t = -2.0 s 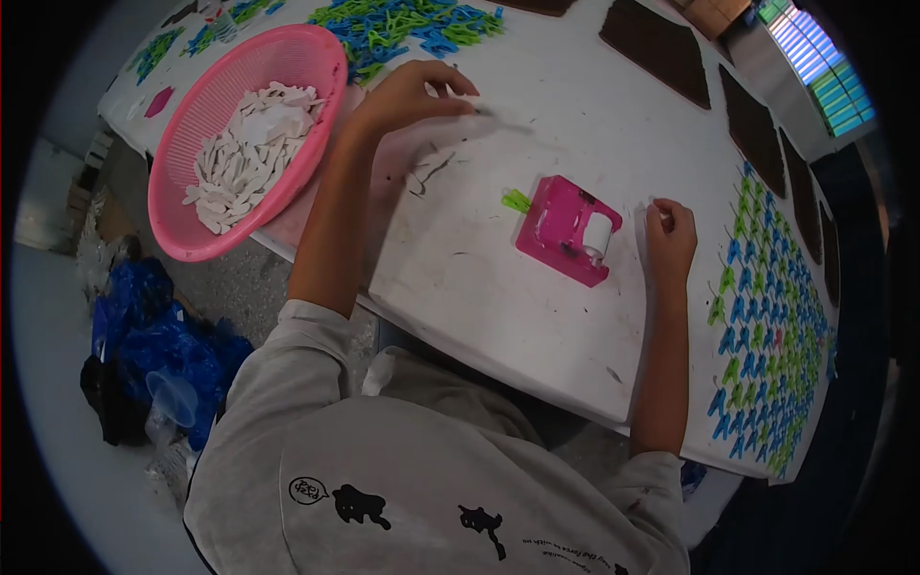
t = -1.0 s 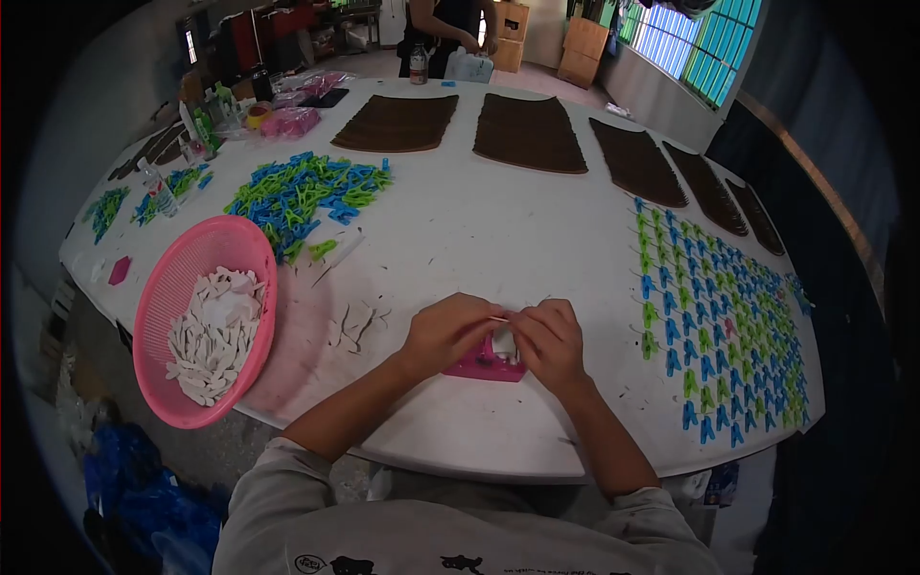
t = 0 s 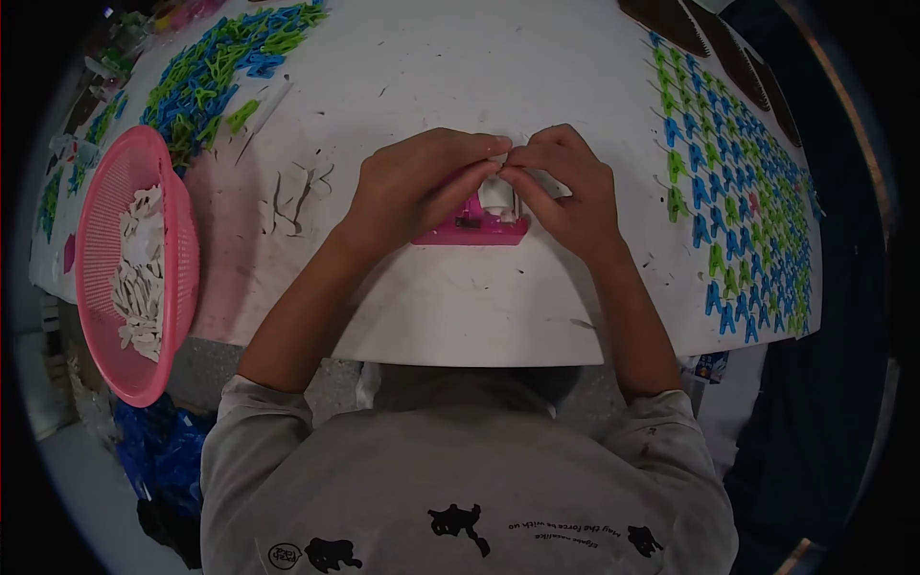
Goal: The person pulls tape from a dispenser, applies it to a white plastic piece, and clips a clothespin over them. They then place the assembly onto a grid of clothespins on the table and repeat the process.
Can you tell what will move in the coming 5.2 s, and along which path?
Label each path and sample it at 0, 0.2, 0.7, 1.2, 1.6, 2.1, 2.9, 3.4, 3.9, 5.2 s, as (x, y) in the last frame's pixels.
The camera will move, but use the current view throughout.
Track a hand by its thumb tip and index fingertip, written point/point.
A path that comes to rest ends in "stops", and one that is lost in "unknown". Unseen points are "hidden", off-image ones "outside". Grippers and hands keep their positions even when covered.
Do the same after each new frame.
white flat plastic strip: (500, 157) (500, 156) (500, 159) (498, 160) (493, 163) (490, 171) (504, 180) (515, 182) (525, 167) (481, 146)
left hand: (488, 171)/(498, 137) (489, 166)/(499, 136) (490, 170)/(501, 141) (490, 170)/(497, 141) (485, 176)/(489, 141) (479, 181)/(494, 149) (472, 185)/(480, 173) (474, 182)/(479, 174) (483, 187)/(476, 179) (462, 175)/(455, 148)
right hand: (506, 174)/(504, 157) (505, 172)/(505, 156) (504, 176)/(506, 157) (509, 177)/(509, 160) (516, 179)/(509, 158) (522, 181)/(517, 171) (531, 188)/(524, 176) (538, 185)/(532, 175) (528, 176)/(522, 142) (496, 175)/(526, 94)

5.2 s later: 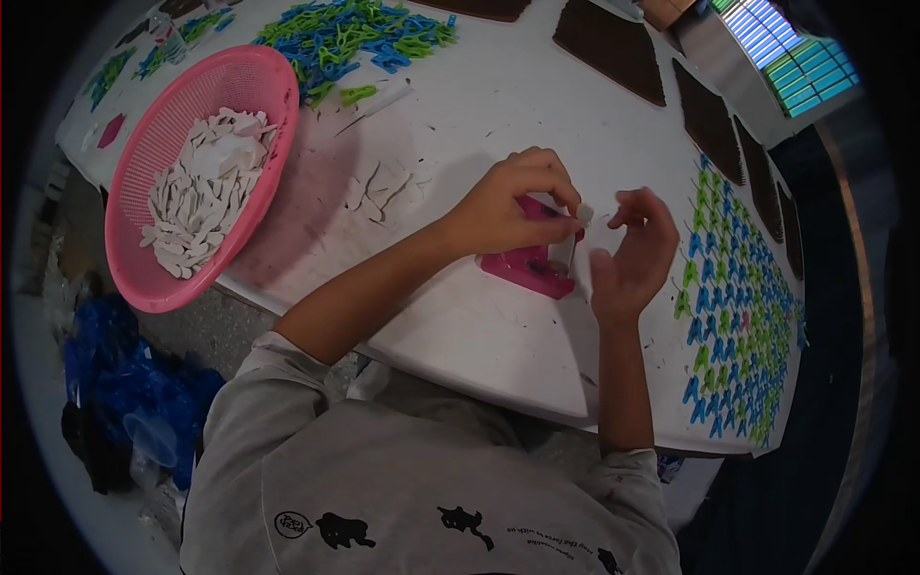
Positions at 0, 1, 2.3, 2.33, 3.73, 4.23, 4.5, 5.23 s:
white flat plastic strip: (584, 216) (401, 52) (570, 186) (571, 187) (568, 221) (568, 225) (568, 221) (567, 177)
green clothespin: hidden hidden (655, 229) (654, 230) (671, 213) (669, 212) (668, 212) (634, 211)
left hand: (562, 230)/(565, 210) (399, 59)/(399, 58) (562, 182)/(568, 185) (562, 182)/(568, 186) (555, 235)/(556, 219) (556, 237)/(558, 222) (556, 233)/(556, 219) (556, 182)/(562, 174)
right hand: (594, 239)/(633, 194) (629, 226)/(667, 200) (658, 241)/(635, 203) (658, 241)/(634, 203) (680, 219)/(666, 212) (677, 218)/(664, 209) (676, 218)/(662, 208) (636, 216)/(638, 203)

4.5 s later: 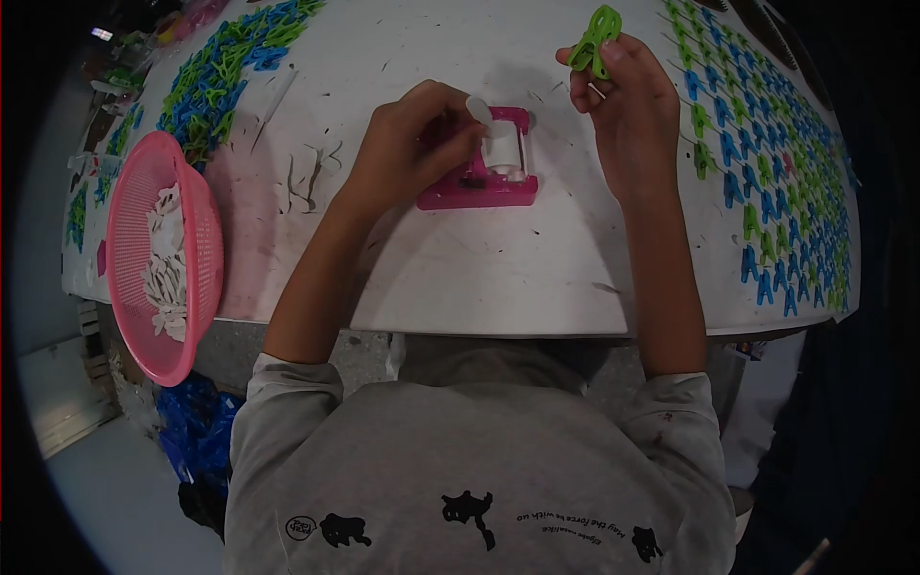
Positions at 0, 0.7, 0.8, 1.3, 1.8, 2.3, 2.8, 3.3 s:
white flat plastic strip: (480, 112) (436, 67) (438, 65) (460, 76) (470, 84) stops
green clothespin: (595, 40) (541, 59) (536, 63) (506, 79) (496, 90) stops
left hand: (471, 133)/(463, 118) (423, 81)/(431, 67) (424, 83)/(432, 67) (439, 93)/(439, 69) (452, 102)/(453, 75) stops
right hand: (608, 43)/(587, 40) (542, 65)/(546, 48) (539, 71)/(538, 54) (526, 83)/(517, 65) (511, 96)/(504, 75) stops

